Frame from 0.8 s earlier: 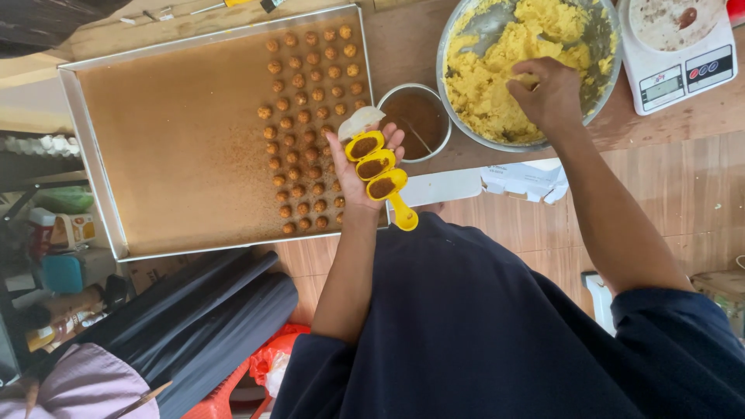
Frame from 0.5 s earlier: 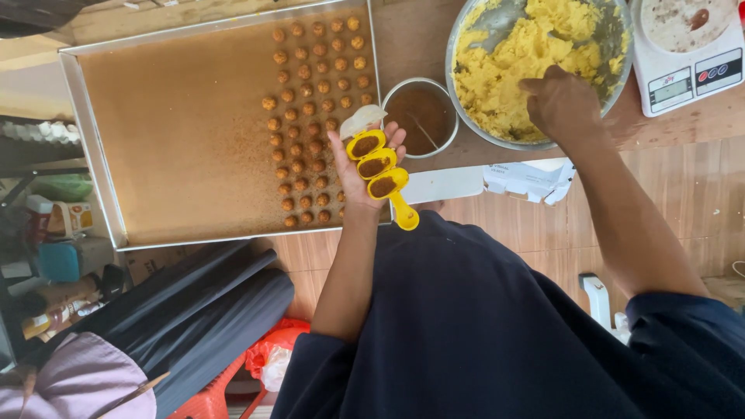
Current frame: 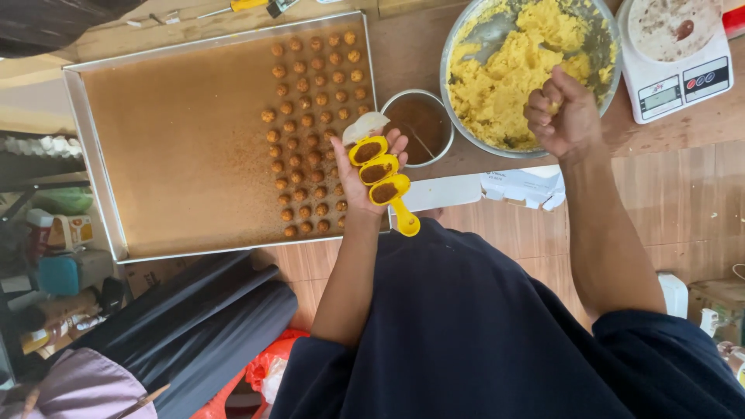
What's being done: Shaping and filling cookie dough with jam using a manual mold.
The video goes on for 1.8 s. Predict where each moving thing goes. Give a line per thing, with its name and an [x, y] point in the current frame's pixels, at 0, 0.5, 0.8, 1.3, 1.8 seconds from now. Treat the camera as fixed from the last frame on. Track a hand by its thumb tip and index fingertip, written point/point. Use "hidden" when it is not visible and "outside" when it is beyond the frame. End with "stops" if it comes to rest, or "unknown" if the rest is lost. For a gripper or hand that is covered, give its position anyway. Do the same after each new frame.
small piece of yellow dough: [554, 107] [549, 93] [548, 92] [545, 90] [532, 96]
right hand: [559, 69]/[560, 99] [571, 57]/[538, 71] [589, 59]/[557, 92] [567, 67]/[539, 79] [541, 74]/[522, 82]

